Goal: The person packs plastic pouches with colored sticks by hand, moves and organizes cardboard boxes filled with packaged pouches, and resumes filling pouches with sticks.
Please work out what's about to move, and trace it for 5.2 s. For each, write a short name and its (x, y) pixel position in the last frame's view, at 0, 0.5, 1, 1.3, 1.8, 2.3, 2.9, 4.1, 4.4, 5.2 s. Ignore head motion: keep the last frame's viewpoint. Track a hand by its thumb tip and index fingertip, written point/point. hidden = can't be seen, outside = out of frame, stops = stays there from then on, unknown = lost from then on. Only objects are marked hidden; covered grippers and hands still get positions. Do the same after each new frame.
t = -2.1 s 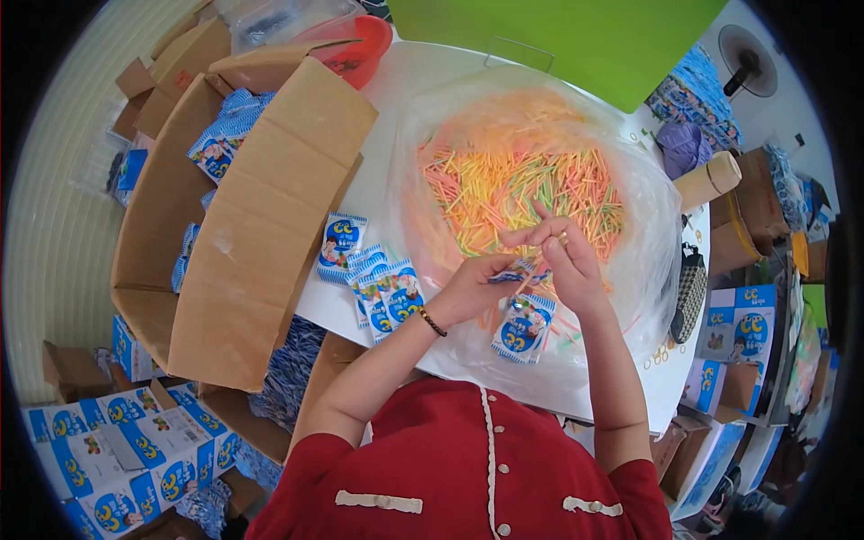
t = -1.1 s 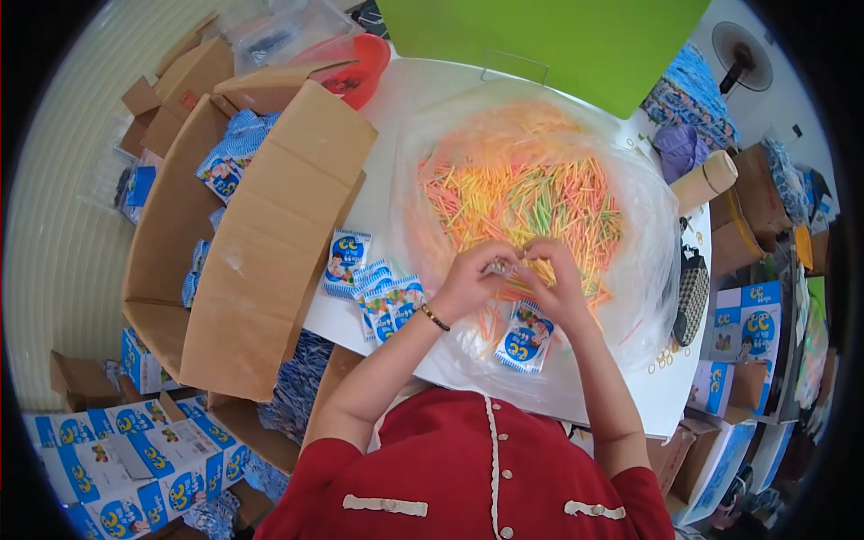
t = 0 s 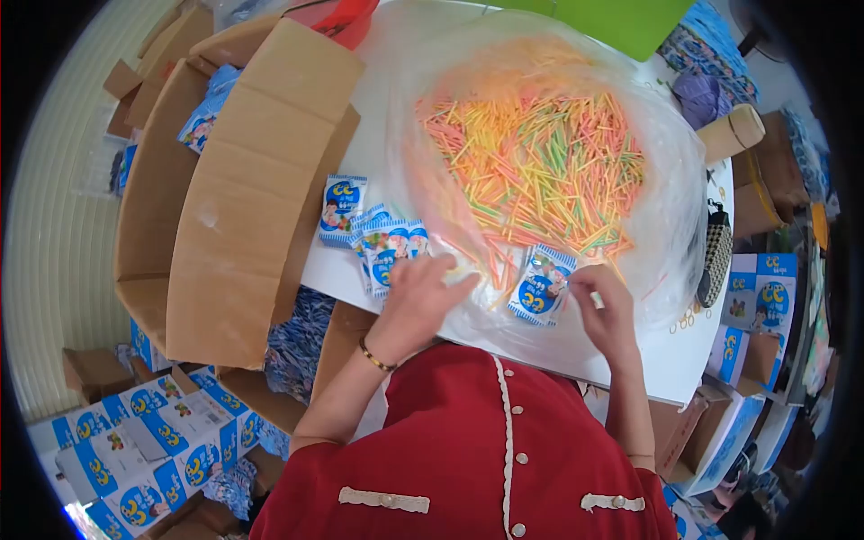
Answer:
large open cardboard box of pouches: (227, 186) (227, 186) (227, 186) (227, 186) (227, 186) (227, 186) (227, 186) (215, 199) (211, 196) (207, 191)
left hand: (442, 295)/(456, 269) (452, 278)/(445, 273) (466, 260)/(466, 248) (445, 205)/(442, 194) (511, 272)/(494, 259) (545, 289)/(525, 271) (456, 305)/(437, 280) (382, 385)/(382, 376) (385, 389)/(381, 374) (285, 374)/(256, 346)
right hand: (575, 288)/(576, 280) (584, 285)/(585, 277) (605, 312)/(605, 304) (593, 320)/(590, 313) (584, 234)/(591, 223) (560, 217)/(564, 214) (585, 189)/(585, 162) (246, 174)/(209, 150) (245, 180)/(211, 151) (246, 186)/(212, 153)

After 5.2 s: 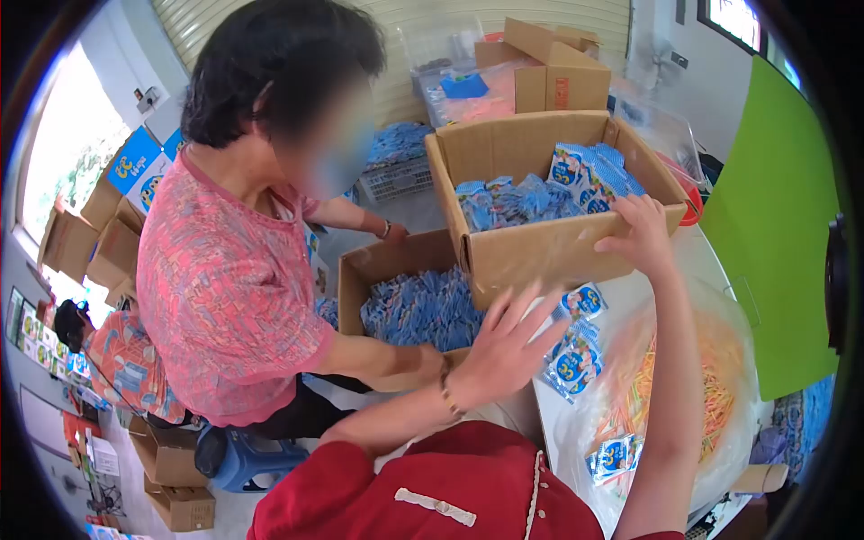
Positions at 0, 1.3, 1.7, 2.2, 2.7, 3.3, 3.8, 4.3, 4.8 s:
left hand: (537, 343)/(563, 317) (486, 405)/(492, 400) (484, 410)/(487, 407) (484, 409)/(484, 407) (481, 410)/(481, 409) (488, 327)/(488, 315) (463, 285)/(465, 283) (463, 148)/(451, 158) (459, 169)/(458, 184)
right hand: (606, 248)/(617, 214) (605, 242)/(614, 213) (605, 241)/(615, 213) (606, 241)/(615, 212) (607, 239)/(614, 209) (606, 239)/(616, 208) (604, 242)/(618, 213) (609, 248)/(617, 217) (622, 237)/(610, 208)

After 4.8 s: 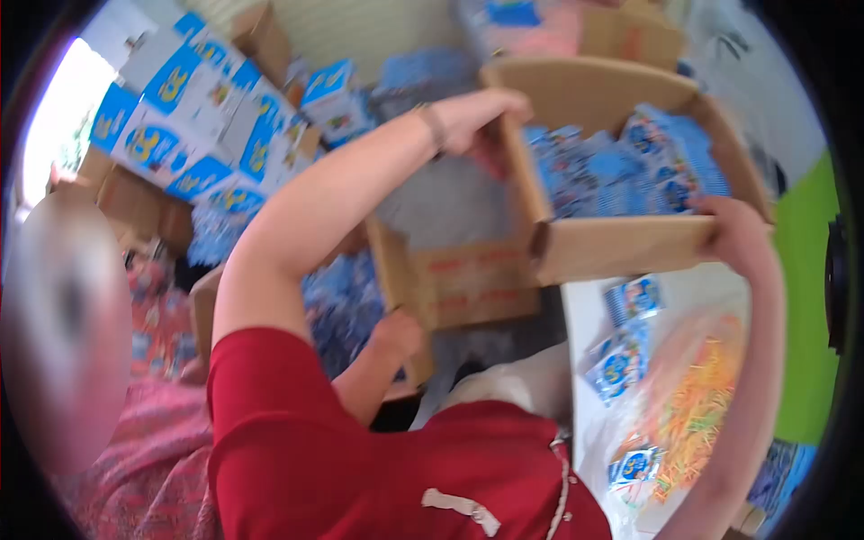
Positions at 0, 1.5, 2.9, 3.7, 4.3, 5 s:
large open cardboard box of pouches: (624, 170) (632, 180) (397, 239) (469, 263) (469, 273) (469, 273)
blue and white CC pouch: (617, 369) (617, 369) (617, 369) (617, 369) (617, 369) (622, 386)
bunch of filled blue and white pouches: (617, 362) (617, 362) (617, 362) (617, 362) (617, 362) (624, 381)
left hand: (532, 116)/(523, 133) (523, 125)/(518, 133) (329, 314)/(320, 294) (382, 262)/(386, 245) (569, 309)/(579, 287) (615, 395)/(633, 376)
right hand: (709, 248)/(704, 209) (710, 260)/(713, 227) (462, 248)/(459, 251) (490, 319)/(489, 320) (639, 412)/(640, 393) (630, 406)/(651, 396)

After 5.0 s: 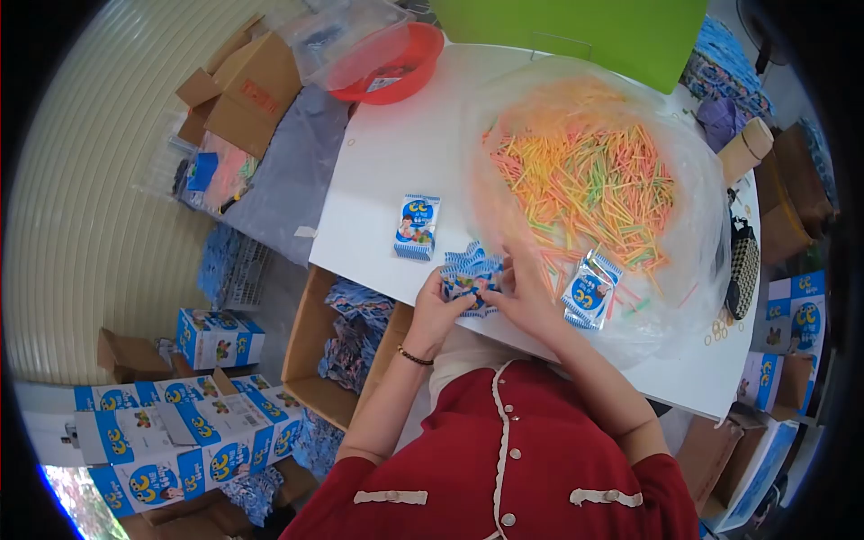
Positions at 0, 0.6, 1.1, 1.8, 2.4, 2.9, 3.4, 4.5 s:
bunch of filled blue and white pouches: (471, 278) (460, 284) (435, 325) (378, 311) (348, 305) hidden hidden hidden
single green stick: hidden (467, 247) (467, 247) (467, 247) (467, 247) (467, 247) (454, 267) (627, 297)
left hand: (474, 296)/(467, 269) (458, 299)/(436, 257) (439, 330)/(423, 309) (394, 320)/(368, 305) (365, 321)/(364, 310) (217, 395)/(200, 399) (330, 294)/(331, 279) (59, 409)/(50, 397)
right hand: (491, 286)/(498, 257) (473, 295)/(467, 261) (460, 326)/(446, 293) (444, 329)/(440, 308) (448, 324)/(437, 314) (451, 326)/(439, 315) (468, 275)/(476, 272) (641, 312)/(641, 309)

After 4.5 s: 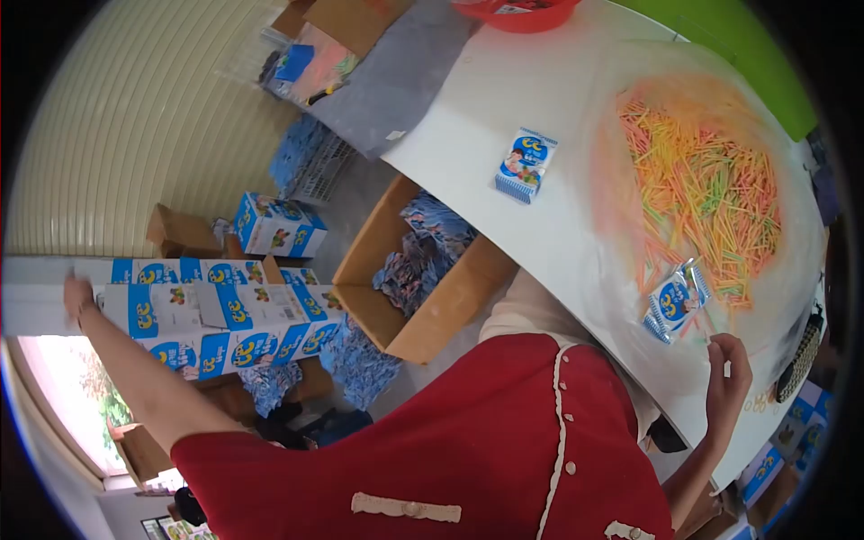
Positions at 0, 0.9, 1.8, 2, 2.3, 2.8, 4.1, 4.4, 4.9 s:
left hand: (87, 284)/(81, 272) (419, 379)/(425, 361) (285, 185)/(286, 180) (312, 273)/(314, 268) (426, 385)/(432, 378) (328, 372)/(327, 370) unknown
right hand: (717, 348)/(717, 345) (635, 375)/(637, 370) (589, 293)/(588, 288) (575, 292)/(573, 284) (550, 304)/(548, 297) (555, 360)/(562, 359) unknown

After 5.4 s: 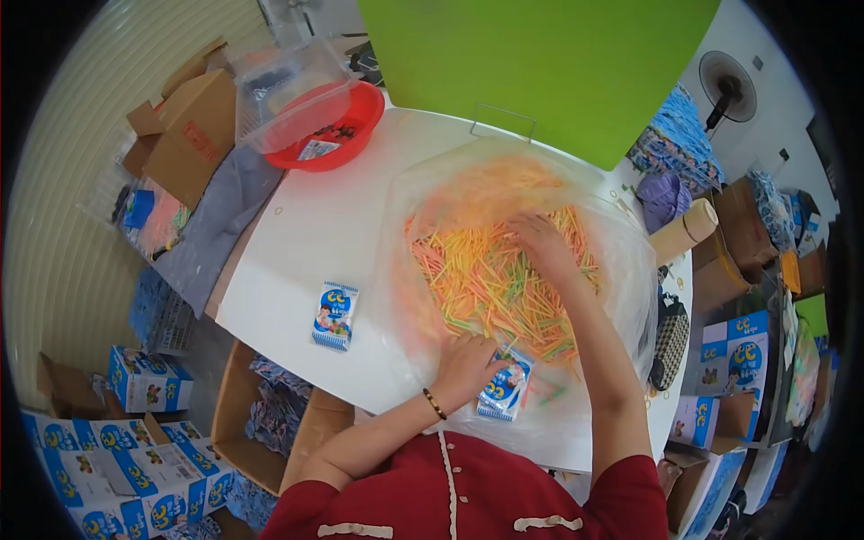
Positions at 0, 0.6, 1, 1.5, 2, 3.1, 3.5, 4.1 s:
blue and white CC pouch: (504, 382) (496, 350) (493, 347) (462, 320) (488, 336) (486, 354) stops
small bunch of colored sticks: hidden (579, 283) (553, 296) (529, 310) (560, 308) (547, 301) (545, 298) (579, 305)
left hand: (506, 363)/(493, 352) (483, 328)/(486, 318) (489, 341)/(494, 323) (459, 325)/(466, 308) (477, 340)/(488, 332) (479, 345)/(491, 342) stops
right hand: (522, 236)/(512, 220) (582, 280)/(579, 268) (556, 299)/(553, 289) (527, 321)/(537, 319) (562, 307)/(556, 300) (547, 306)/(555, 305) (540, 312)/(548, 305) (577, 308)/(572, 302)

